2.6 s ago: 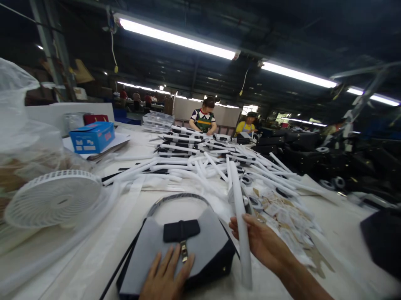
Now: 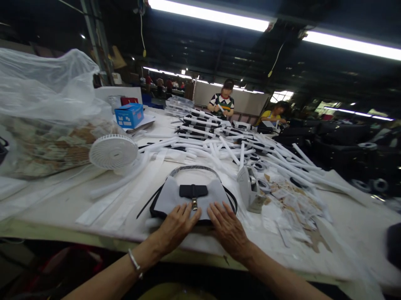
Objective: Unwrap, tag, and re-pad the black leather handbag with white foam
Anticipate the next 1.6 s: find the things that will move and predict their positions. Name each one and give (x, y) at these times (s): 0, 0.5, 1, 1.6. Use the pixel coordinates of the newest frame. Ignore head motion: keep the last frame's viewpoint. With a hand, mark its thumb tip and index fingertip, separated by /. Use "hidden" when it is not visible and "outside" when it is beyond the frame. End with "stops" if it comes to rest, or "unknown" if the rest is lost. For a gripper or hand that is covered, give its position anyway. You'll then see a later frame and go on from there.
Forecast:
left hand: (187, 219)/(200, 210) (186, 216)/(200, 206) (181, 212)/(198, 197) (193, 208)/(200, 199)
right hand: (210, 225)/(207, 210) (207, 231)/(204, 207) (212, 208)/(202, 199) (211, 208)/(200, 200)

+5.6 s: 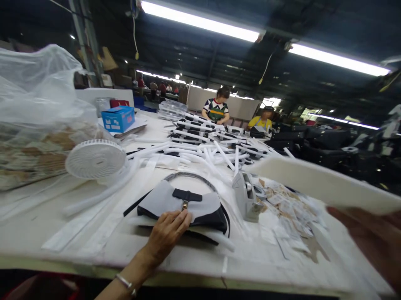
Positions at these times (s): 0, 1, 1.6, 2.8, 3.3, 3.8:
flat white foam pad: (316, 183) (179, 201) (180, 202) (179, 205) (178, 203) hidden
right hand: (328, 196)/(325, 188) (197, 210)/(188, 205) (202, 216)/(193, 212) (196, 235)/(185, 216) (197, 226)/(188, 219) (112, 245)/(103, 248)

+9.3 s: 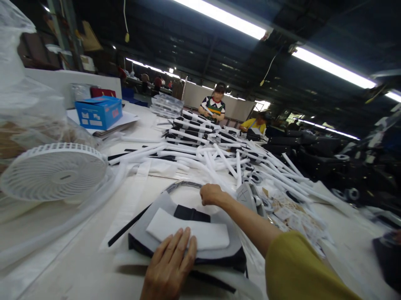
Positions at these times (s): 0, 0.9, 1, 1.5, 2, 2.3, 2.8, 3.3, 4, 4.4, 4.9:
black leather handbag with grey cover: (188, 233) (188, 236) (189, 237) (187, 238) (190, 235) (194, 231) (193, 219) (192, 240) (190, 235) (192, 237) (187, 231)
white foam tube: (191, 268) (193, 273) (194, 275) (193, 261) (192, 250) (194, 234) (193, 222) (189, 236) (191, 264) hidden hidden
flat white foam pad: (188, 230) (189, 232) (190, 233) (189, 235) (188, 220) (189, 210) (188, 212) (187, 214) (184, 231) (186, 233) (182, 229)
translucent white paper strip: (210, 205) (205, 201) (207, 204) (229, 279) (228, 255) (228, 255) (213, 222) (205, 255) (209, 256) (208, 247) (212, 235)
left hand: (185, 258)/(198, 240) (186, 263)/(198, 243) (186, 263)/(198, 243) (188, 264)/(199, 245) (177, 244)/(196, 227) (182, 236)/(199, 217) (184, 226)/(199, 208) (178, 235)/(194, 217) (181, 258)/(198, 238) (188, 253)/(190, 256) (194, 228)/(193, 229)
right hand: (204, 201)/(201, 196) (199, 195)/(203, 194) (201, 199)/(207, 195) outside outside outside (202, 249)/(201, 226) unknown

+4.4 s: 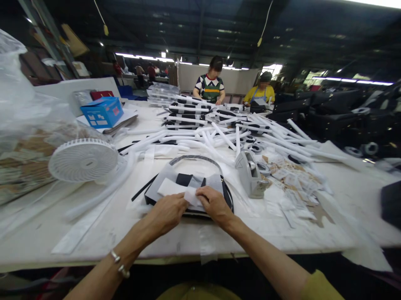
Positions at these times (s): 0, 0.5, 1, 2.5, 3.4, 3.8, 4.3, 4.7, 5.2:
translucent white paper strip: (193, 194) (198, 188) (204, 174) (195, 214) (193, 201) (191, 200) (202, 196) (208, 200) (205, 213)
left hand: (186, 204)/(190, 207) (192, 190)/(192, 191) (194, 189)/(193, 190) (191, 192)/(201, 187) (189, 194)/(200, 189) (187, 194)/(197, 184) (194, 195)/(200, 192) (195, 194)/(198, 193) (194, 195)/(197, 193)
right hand: (201, 197)/(195, 197) (199, 200)/(200, 188) (209, 170)/(212, 171) (217, 253)/(206, 252) (188, 182)/(197, 182) (193, 187)/(201, 183) (201, 189)/(206, 184) (204, 186)/(209, 187) (199, 201)/(202, 187)

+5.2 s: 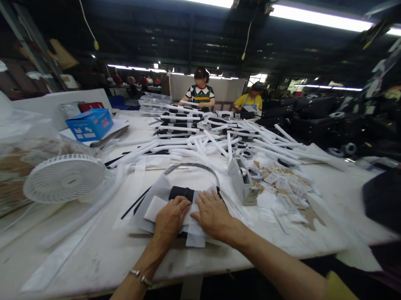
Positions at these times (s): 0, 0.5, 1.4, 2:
translucent white paper strip: (196, 227) (198, 215) (199, 220) (199, 220)
left hand: (186, 206)/(189, 205) (192, 210)/(196, 211) (194, 214)/(196, 216) (195, 225)/(199, 216)
right hand: (191, 213)/(195, 198) (195, 224)/(196, 208) (202, 221)/(198, 212) (202, 223)/(197, 212)

